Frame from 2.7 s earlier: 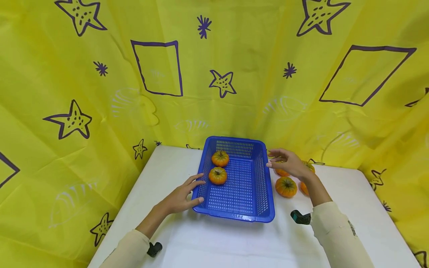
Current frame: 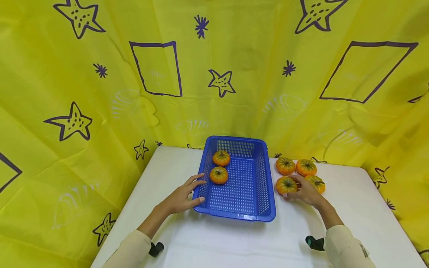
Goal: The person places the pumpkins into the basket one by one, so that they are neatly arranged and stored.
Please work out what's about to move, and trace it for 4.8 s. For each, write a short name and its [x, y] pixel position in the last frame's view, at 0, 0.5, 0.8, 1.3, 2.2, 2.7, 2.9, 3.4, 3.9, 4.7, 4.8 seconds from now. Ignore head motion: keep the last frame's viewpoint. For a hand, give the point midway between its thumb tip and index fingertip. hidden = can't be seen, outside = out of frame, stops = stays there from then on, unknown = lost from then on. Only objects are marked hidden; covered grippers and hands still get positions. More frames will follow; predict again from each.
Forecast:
small orange pumpkin: [286, 186] [288, 186] [290, 183] [293, 175] [273, 156] [257, 150] [251, 149] [239, 153] [233, 157] [230, 162] [230, 162]
right hand: [289, 186] [291, 186] [293, 182] [297, 173] [278, 154] [261, 149] [254, 148] [242, 151] [237, 154] [234, 160] [233, 160]

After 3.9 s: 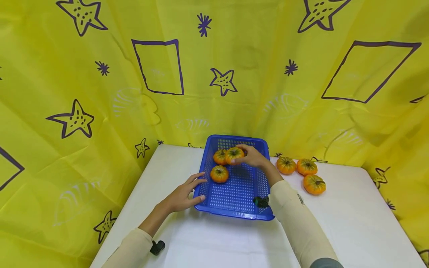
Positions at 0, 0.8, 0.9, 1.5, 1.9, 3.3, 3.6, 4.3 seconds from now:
small orange pumpkin: [235, 156] [231, 161] [231, 161] [229, 164] [227, 169] [221, 171] stops
small orange pumpkin: [219, 174] [219, 174] [219, 175] [217, 179] [216, 185] [217, 189] stops
right hand: [238, 153] [235, 159] [234, 159] [232, 162] [230, 167] [226, 171] stops

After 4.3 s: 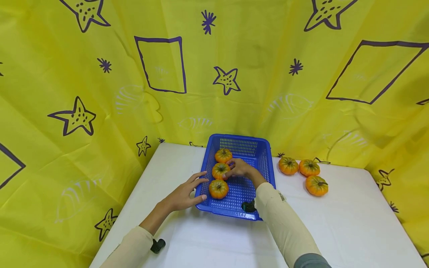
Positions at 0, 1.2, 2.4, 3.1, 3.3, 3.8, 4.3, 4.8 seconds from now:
right hand: [228, 172] [236, 162] [303, 159] [324, 177] [324, 182] stops

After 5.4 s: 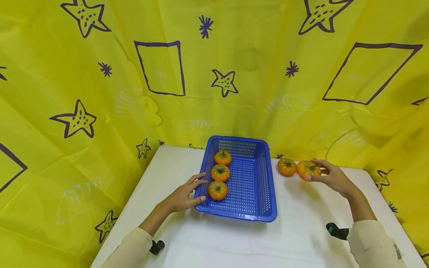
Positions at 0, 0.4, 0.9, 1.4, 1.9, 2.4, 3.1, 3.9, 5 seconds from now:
small orange pumpkin: [308, 170] [301, 162] [287, 154] [276, 151] [262, 150] [253, 151] [244, 155] [240, 161] [240, 161]
right hand: [313, 169] [305, 161] [292, 153] [280, 150] [266, 148] [257, 149] [248, 153] [244, 159] [245, 160]

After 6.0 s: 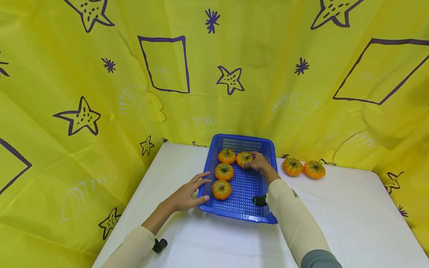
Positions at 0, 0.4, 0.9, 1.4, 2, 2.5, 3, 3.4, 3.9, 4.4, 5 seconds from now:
right hand: [250, 160] [251, 160] [253, 158] [256, 149] [290, 148] [314, 159] [324, 164] [325, 170] stops

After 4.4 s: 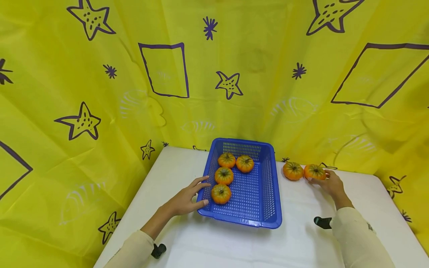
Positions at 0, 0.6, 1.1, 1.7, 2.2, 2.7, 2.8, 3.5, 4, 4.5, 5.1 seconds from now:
small orange pumpkin: [314, 173] [315, 175] [316, 175] [318, 174] [316, 171] [311, 165] [309, 165] [292, 164] [282, 165] [269, 162] [256, 162]
right hand: [324, 176] [325, 177] [324, 176] [324, 175] [325, 172] [319, 165] [317, 165] [301, 164] [291, 164] [276, 162] [262, 161]

